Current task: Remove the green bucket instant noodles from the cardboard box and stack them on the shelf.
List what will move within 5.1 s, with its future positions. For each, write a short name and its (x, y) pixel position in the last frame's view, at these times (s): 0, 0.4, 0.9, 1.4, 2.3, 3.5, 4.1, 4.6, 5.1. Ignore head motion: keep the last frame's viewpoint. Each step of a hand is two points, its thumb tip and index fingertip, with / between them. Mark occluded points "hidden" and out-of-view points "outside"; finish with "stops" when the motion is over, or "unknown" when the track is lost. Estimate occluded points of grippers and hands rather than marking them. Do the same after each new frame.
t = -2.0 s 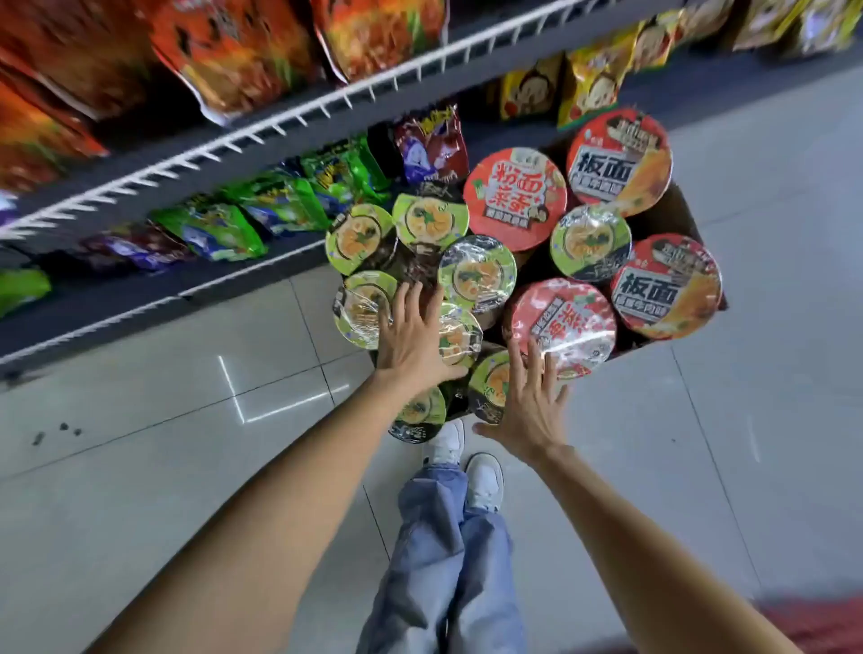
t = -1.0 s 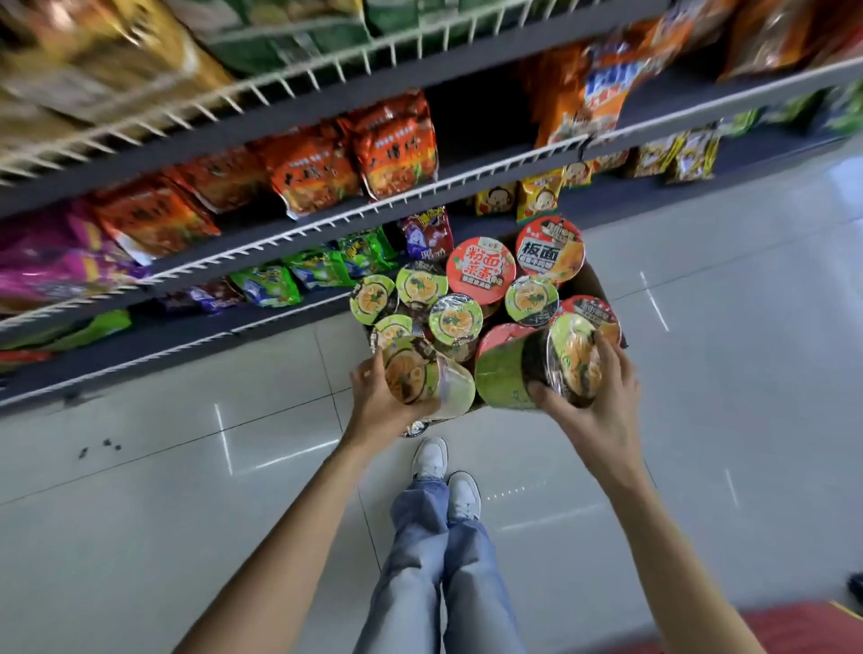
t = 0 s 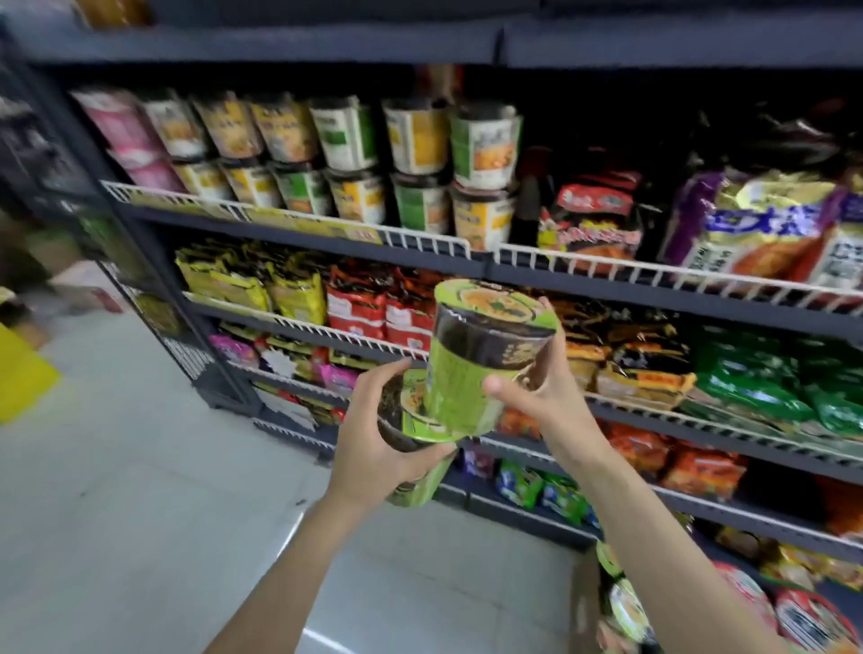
green and black noodle cup: (417, 442) (214, 216) outside outside outside hidden hidden hidden hidden
green and black noodle cup: (483, 357) (242, 90) outside outside outside hidden hidden hidden hidden
left hand: (453, 441)/(413, 361) (207, 180)/(184, 125) outside outside outside (249, 277)/(271, 273) (519, 526)/(530, 523) (623, 585)/(636, 565) (619, 624)/(653, 579)
right hand: (470, 384)/(521, 300) (205, 116)/(299, 79) outside outside outside (288, 302)/(300, 294) outside outside outside

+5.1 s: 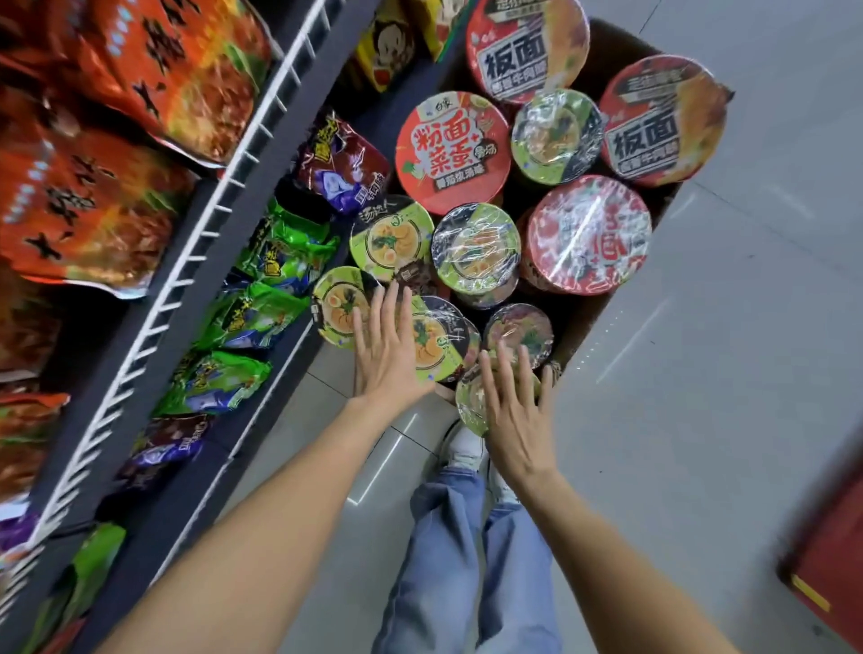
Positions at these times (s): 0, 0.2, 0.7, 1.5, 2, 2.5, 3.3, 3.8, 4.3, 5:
green and black noodle cup: (429, 338) (435, 341) (406, 444) hidden hidden hidden hidden hidden hidden hidden
green and black noodle cup: (488, 395) (518, 381) hidden hidden hidden hidden hidden hidden hidden hidden
left hand: (444, 373)/(399, 284) (451, 373)/(406, 287) (448, 522)/(323, 329) unknown
right hand: (515, 437)/(491, 350) (491, 423)/(550, 340) unknown

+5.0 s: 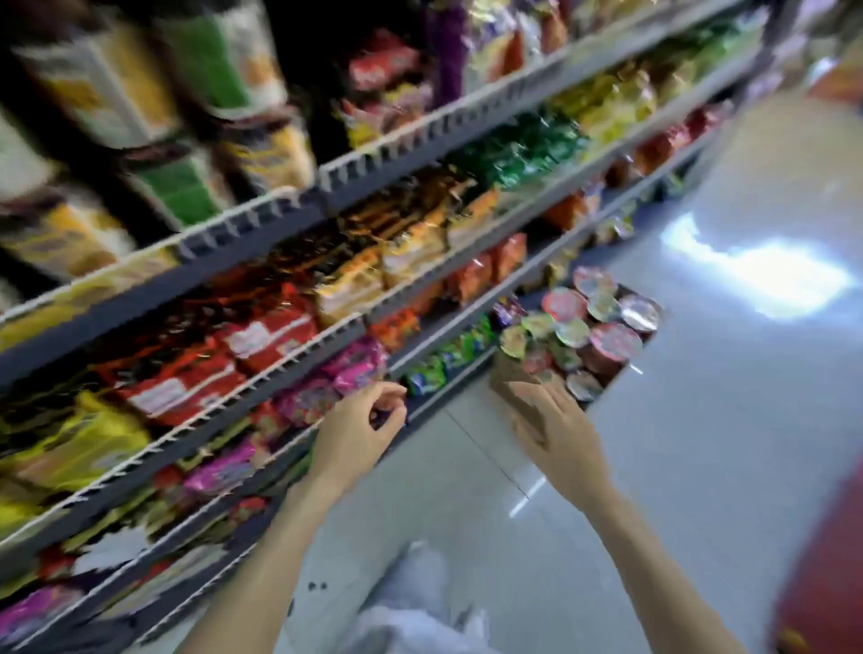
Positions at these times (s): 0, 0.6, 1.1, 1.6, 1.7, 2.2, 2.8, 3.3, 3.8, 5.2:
green and black noodle cup: (514, 341) (514, 341) (521, 343) (518, 345) (524, 339) (586, 280) (566, 197) outside outside outside
green and black noodle cup: hidden (599, 294) (580, 320) (586, 318) (596, 307) (647, 215) (630, 72) outside hidden hidden
left hand: (401, 408)/(408, 396) (556, 327)/(544, 320) (540, 354)/(517, 325) (534, 352)/(512, 328) (542, 346)/(517, 322) (611, 288)/(578, 254) (625, 169)/(537, 122) outside unknown
right hand: (512, 413)/(508, 390) (644, 345)/(645, 330) (577, 350)/(577, 317) (577, 336)/(589, 311) (589, 323)/(602, 303) (634, 242)/(642, 208) (662, 87)/(662, 3) outside unknown

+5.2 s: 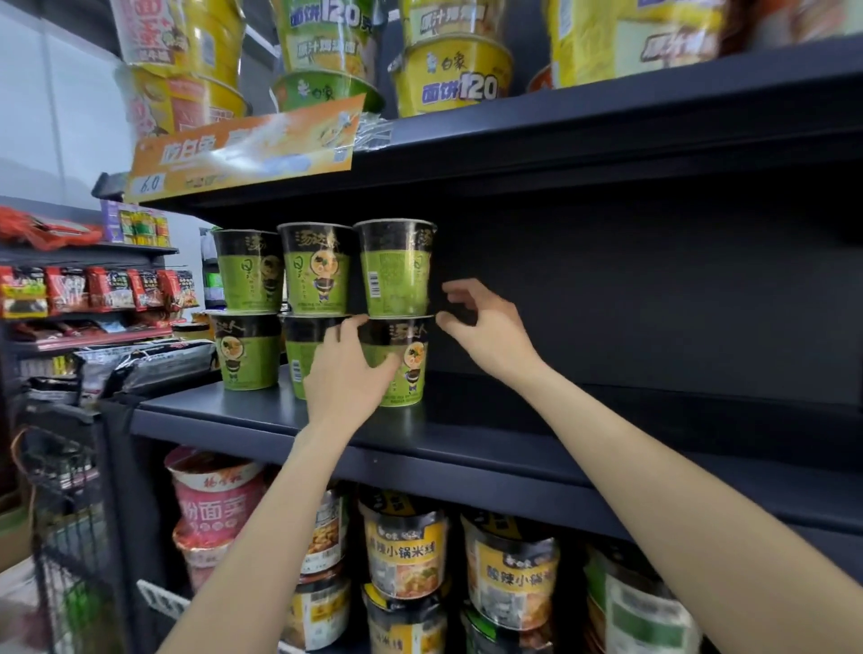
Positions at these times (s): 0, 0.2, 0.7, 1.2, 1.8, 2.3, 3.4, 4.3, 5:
left hand: (403, 346)/(366, 312) (466, 361)/(455, 331) unknown
right hand: (437, 311)/(443, 282) (543, 356)/(533, 325) unknown

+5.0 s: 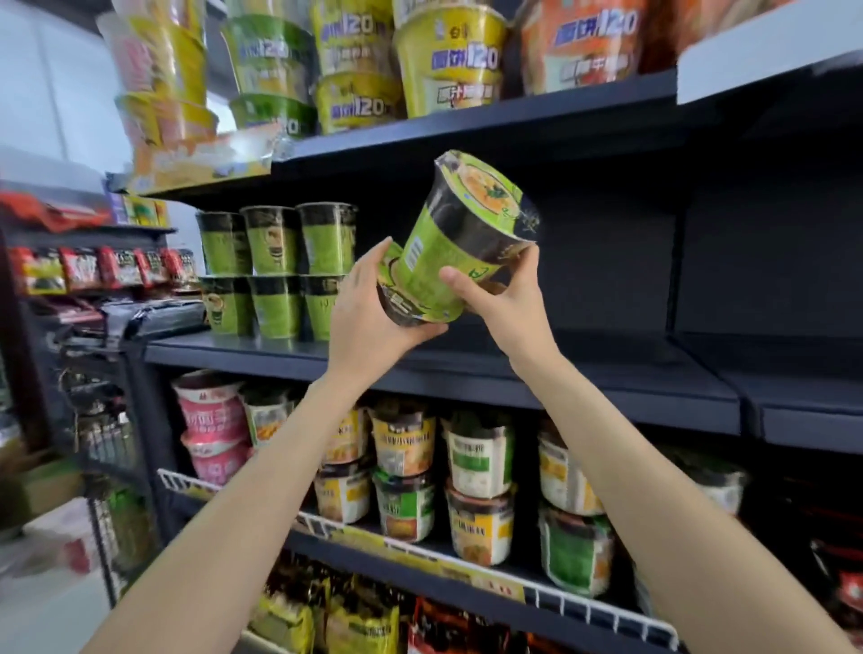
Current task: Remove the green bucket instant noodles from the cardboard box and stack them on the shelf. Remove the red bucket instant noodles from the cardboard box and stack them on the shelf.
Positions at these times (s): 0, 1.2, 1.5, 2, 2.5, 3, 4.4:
green and black noodle cup: (409, 290) (396, 309) (391, 309) stops
green and black noodle cup: (464, 236) (389, 233) stops
left hand: (449, 323)/(390, 242) (401, 297)/(370, 257) (392, 293)/(362, 255) (380, 318)/(390, 304) outside outside outside
right hand: (441, 273)/(493, 240) (380, 247)/(423, 213) (383, 256)/(424, 218) (452, 310)/(456, 286) outside unknown

